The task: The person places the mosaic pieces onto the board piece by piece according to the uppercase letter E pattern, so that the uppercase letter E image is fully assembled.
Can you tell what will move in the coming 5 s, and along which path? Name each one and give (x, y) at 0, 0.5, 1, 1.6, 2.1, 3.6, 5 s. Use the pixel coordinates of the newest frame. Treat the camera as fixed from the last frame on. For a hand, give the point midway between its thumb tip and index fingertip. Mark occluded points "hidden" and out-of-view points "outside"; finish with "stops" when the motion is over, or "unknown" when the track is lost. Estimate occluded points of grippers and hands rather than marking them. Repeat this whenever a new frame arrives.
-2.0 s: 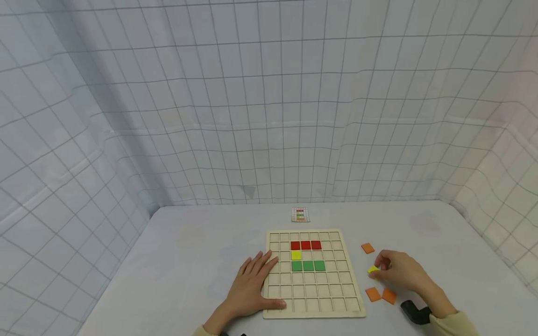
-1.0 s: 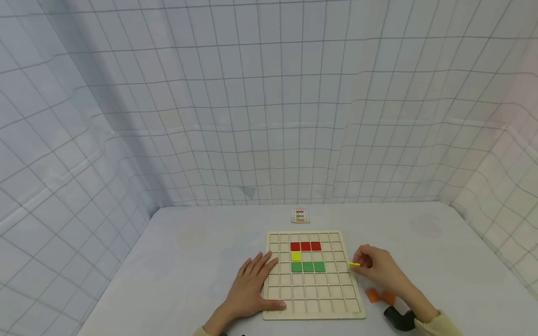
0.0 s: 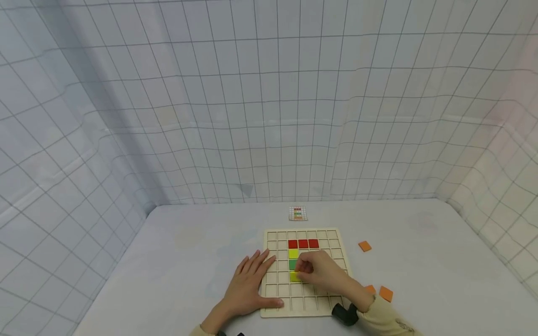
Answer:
orange square tile: (365, 246) (365, 246) (365, 246) (365, 246) (365, 246) (361, 254) (318, 274)
right hand: (289, 274) (290, 274) (291, 277) (315, 264) (354, 248) (351, 255) (307, 275)

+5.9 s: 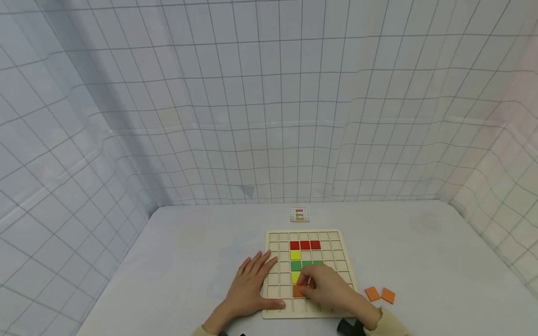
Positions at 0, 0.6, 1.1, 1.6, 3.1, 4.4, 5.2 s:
orange square tile: (372, 294) (372, 294) (372, 294) (373, 293) (367, 277) (310, 290) (311, 291)
right hand: (289, 288) (291, 292) (308, 299) (352, 293) (351, 281) (304, 290) (317, 302)

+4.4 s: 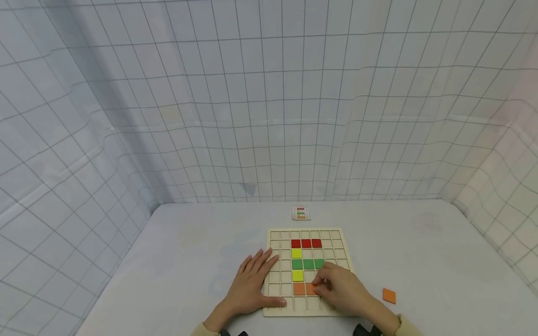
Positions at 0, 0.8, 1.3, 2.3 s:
right hand: (305, 288) (318, 300) (363, 291) (374, 292)

